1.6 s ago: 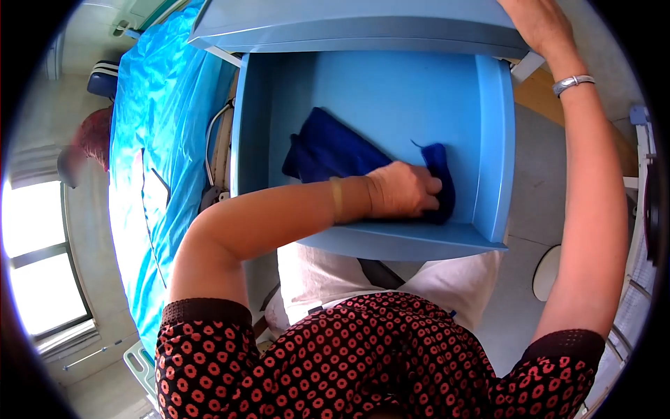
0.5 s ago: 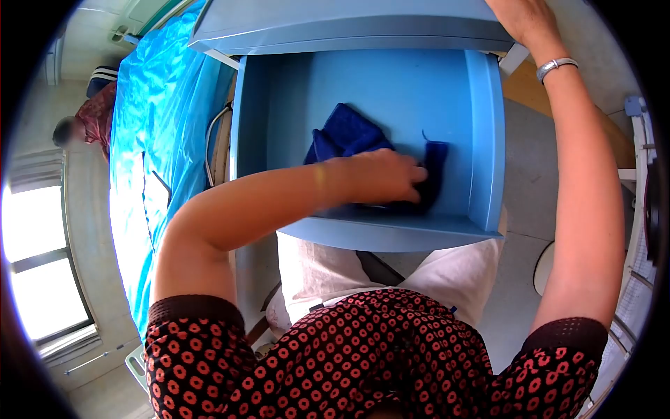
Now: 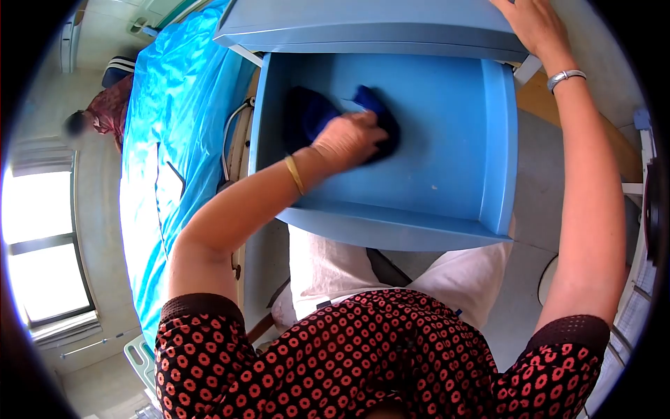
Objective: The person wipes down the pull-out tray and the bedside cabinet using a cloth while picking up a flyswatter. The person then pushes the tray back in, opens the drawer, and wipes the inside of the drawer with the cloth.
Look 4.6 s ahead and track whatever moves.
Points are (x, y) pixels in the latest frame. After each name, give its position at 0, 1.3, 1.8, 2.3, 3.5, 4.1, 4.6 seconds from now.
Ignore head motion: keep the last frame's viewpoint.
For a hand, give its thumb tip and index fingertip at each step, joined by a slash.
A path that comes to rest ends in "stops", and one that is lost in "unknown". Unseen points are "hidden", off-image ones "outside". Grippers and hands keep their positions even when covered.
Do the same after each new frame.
dark blue cloth: (335, 119) (333, 104) (349, 90) (410, 90) (389, 90) (386, 92) (375, 104)
left hand: (369, 147)/(379, 137) (362, 72)/(350, 51) (420, 56)/(415, 45) (479, 98)/(475, 77) (425, 97)/(430, 80) (443, 88)/(446, 70) (404, 122)/(414, 111)

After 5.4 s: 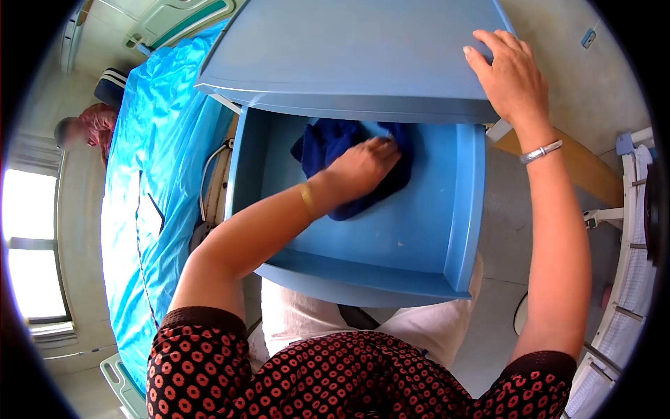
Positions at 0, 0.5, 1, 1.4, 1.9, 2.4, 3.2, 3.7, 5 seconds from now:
dark blue cloth: (350, 161) (345, 163) (327, 171) (362, 146) (385, 174) (400, 187) (417, 187) (416, 179) (414, 230)
left hand: (382, 167)/(396, 156) (369, 186)/(383, 179) (356, 177)/(355, 144) (436, 116)/(435, 104) (426, 213)/(441, 202) (461, 216)/(461, 189) (474, 177)/(462, 166) (477, 130)/(464, 121) (463, 277)/(444, 246)

